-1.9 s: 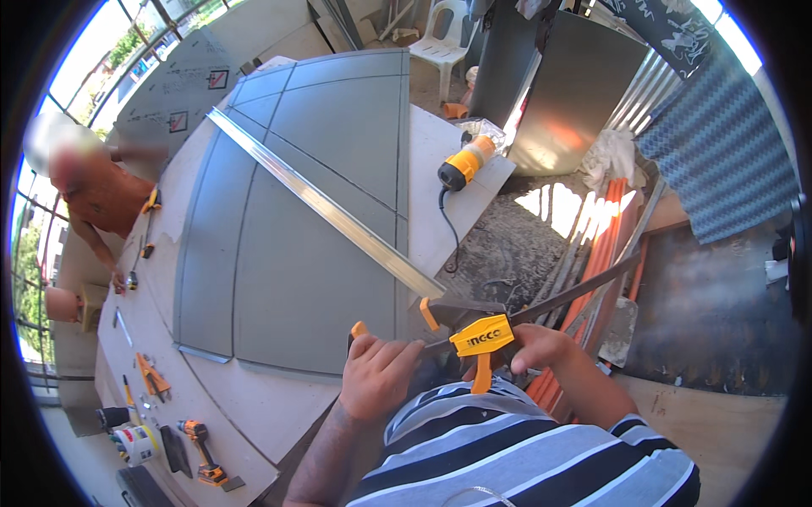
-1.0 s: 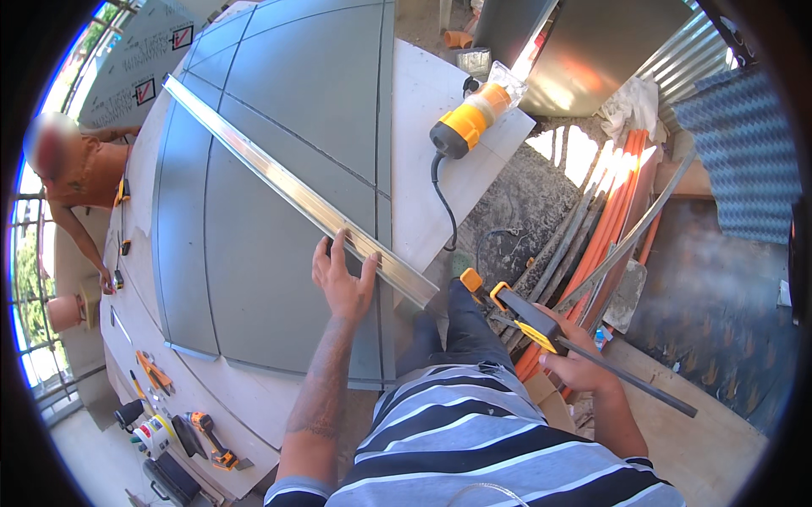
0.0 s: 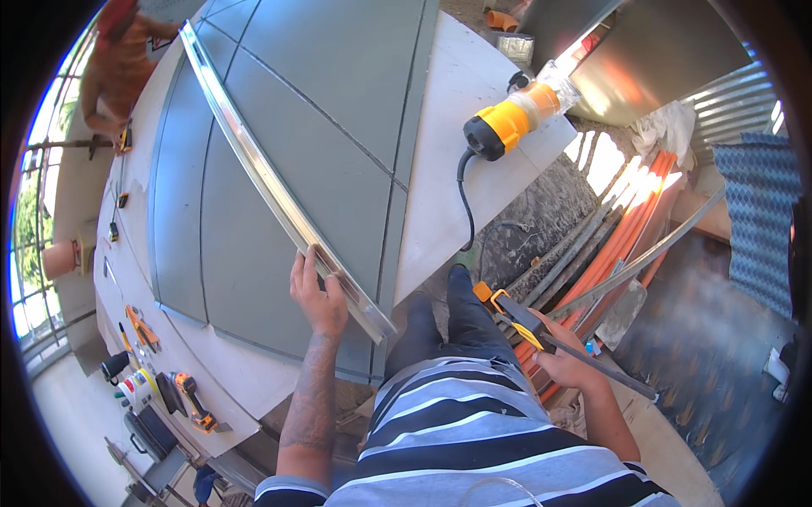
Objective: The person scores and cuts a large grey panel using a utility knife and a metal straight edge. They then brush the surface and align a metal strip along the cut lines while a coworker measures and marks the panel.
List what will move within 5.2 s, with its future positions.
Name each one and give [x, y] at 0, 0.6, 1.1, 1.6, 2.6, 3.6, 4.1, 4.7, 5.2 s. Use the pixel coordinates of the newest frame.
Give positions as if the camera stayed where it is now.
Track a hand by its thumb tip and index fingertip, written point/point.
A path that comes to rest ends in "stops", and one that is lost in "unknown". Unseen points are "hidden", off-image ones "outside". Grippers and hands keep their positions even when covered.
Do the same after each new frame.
yellow and black bar clamp: [525, 324] [535, 312] [534, 305] [528, 296] [527, 306] [566, 298] [556, 317] [552, 309] [548, 301]
long metal straight edge: [266, 180] [309, 154] [312, 158] [297, 143] [258, 204] [248, 195] [274, 150] [291, 150] [291, 150]
left hand: [329, 275]/[313, 246] [397, 236]/[365, 203] [396, 238]/[364, 204] [399, 236]/[364, 202] [299, 293]/[284, 263] [294, 294]/[282, 268] [369, 265]/[352, 239] [336, 270]/[289, 254] [228, 421]/[229, 431]
right hand: [540, 357]/[531, 313] [549, 345]/[537, 300] [551, 334]/[537, 293] [547, 321]/[532, 281] [547, 329]/[531, 291] [561, 309]/[564, 298] [558, 329]/[561, 309] [551, 305]/[550, 295] [552, 314]/[549, 300]

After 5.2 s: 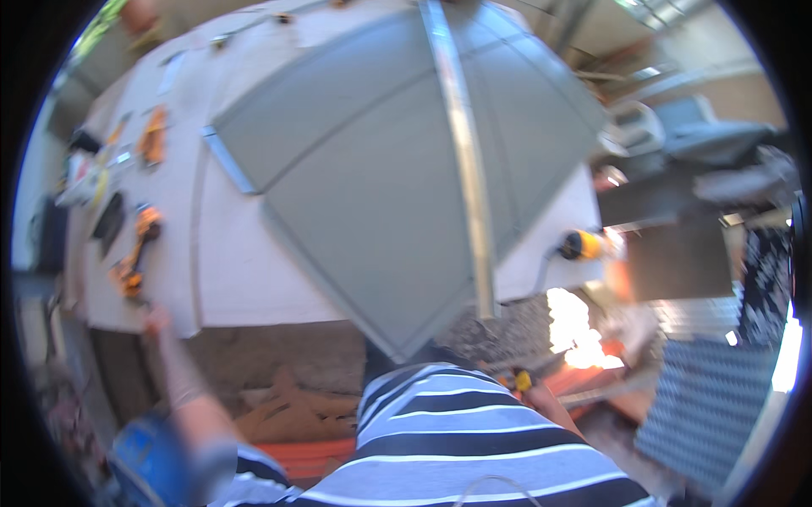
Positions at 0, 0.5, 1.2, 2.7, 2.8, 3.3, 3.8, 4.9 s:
yellow and black bar clamp: [520, 382] [506, 397] [518, 379] [544, 378] [541, 378] [522, 378] [494, 396] [475, 404]
long metal straight edge: [464, 150] [464, 150] [464, 150] [464, 150] [464, 150] [464, 150] [466, 141] [440, 142]
small grey panel offcut strip: [140, 303] [149, 297] [523, 337] [499, 282] stops
left hand: [153, 291]/[141, 301] [154, 302]/[155, 315] [480, 361]/[478, 345] [456, 308]/[452, 305] [456, 309]/[452, 304] [458, 326]/[452, 312] [480, 251]/[477, 225] [430, 246]/[437, 222]
right hand: [519, 391]/[519, 382] [509, 406]/[510, 397] [520, 389]/[520, 379] [546, 383]/[542, 373] [540, 386]/[539, 374] [528, 386]/[526, 375] [495, 405]/[498, 396] [477, 418]/[480, 408]

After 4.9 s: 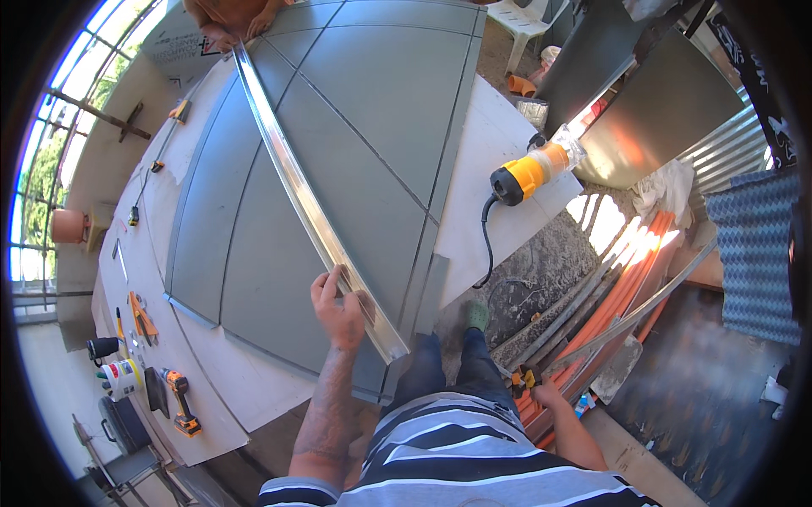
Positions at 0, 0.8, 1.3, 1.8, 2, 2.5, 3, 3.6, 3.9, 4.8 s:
yellow and black bar clamp: [523, 379] [530, 373] [521, 377] [522, 376] [524, 366] [531, 354] [526, 358] [527, 359] [525, 353] [523, 353]
long metal straight edge: [298, 193] [305, 177] [322, 175] [326, 172] [328, 175] [319, 166] stops
left hand: [345, 297]/[339, 270] [374, 283]/[364, 258] [395, 273]/[380, 246] [398, 274]/[380, 245] [399, 275]/[382, 246] [402, 273]/[386, 245] [344, 212]/[311, 165] [363, 217]/[319, 161] stops
right hand: [531, 393]/[532, 379] [540, 385]/[539, 372] [525, 388]/[531, 375] [528, 386]/[531, 372] [528, 377]/[534, 363] [535, 369]/[544, 348] [532, 374]/[539, 363] [536, 374]/[537, 364] [537, 366]/[537, 357] [534, 368]/[535, 357]

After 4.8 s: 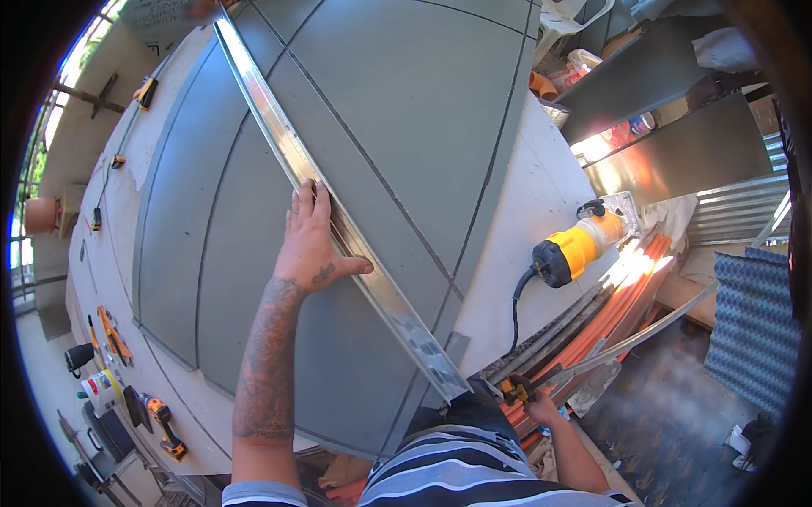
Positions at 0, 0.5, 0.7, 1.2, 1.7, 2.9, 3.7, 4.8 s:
yellow and black bar clamp: [515, 389] [519, 389] [519, 385] [530, 413] [499, 425] [502, 420] [468, 400] [459, 401]
long metal straight edge: [312, 188] [315, 190] [312, 187] [315, 207] [318, 224] [339, 223] [339, 216] [322, 206]
right hand: [525, 406]/[526, 393] [528, 403]/[529, 391] [525, 400]/[529, 386] [545, 435]/[537, 402] [509, 451]/[506, 418] [510, 445]/[510, 411] [472, 427]/[477, 392] [455, 433]/[474, 399]

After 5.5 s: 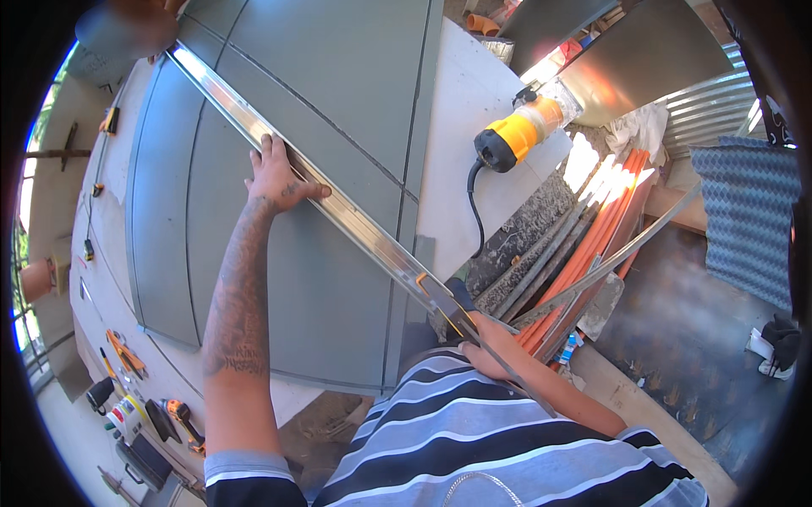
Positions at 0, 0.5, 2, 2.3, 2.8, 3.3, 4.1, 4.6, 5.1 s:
right hand: [462, 345]/[463, 327] [455, 329]/[470, 325] [464, 332]/[472, 318] [464, 327]/[471, 316] [467, 332]/[474, 317] [469, 330]/[472, 310] [468, 329]/[479, 319] stops

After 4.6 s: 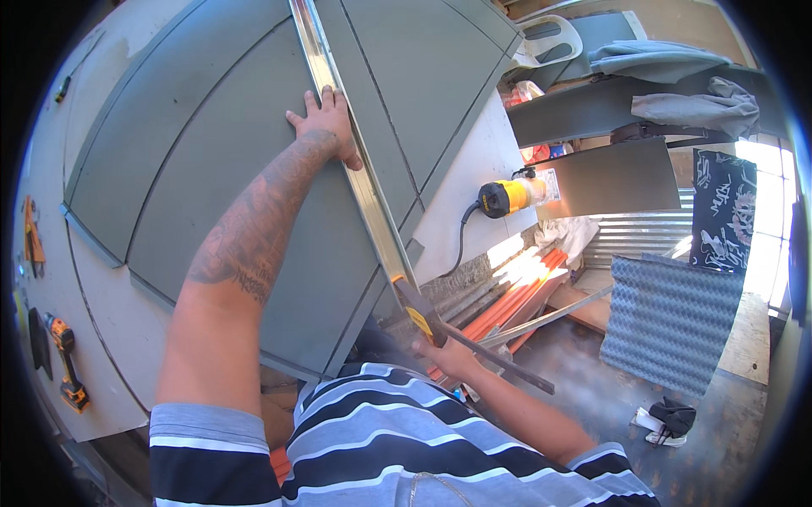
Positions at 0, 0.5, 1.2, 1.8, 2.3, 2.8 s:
long metal straight edge: hidden hidden hidden [341, 84] [372, 113] [372, 113]
right hand: [416, 344]/[425, 339] [418, 344]/[424, 338] [423, 342]/[428, 340] [464, 343]/[467, 326] [468, 345]/[466, 344] [495, 326]/[491, 327]

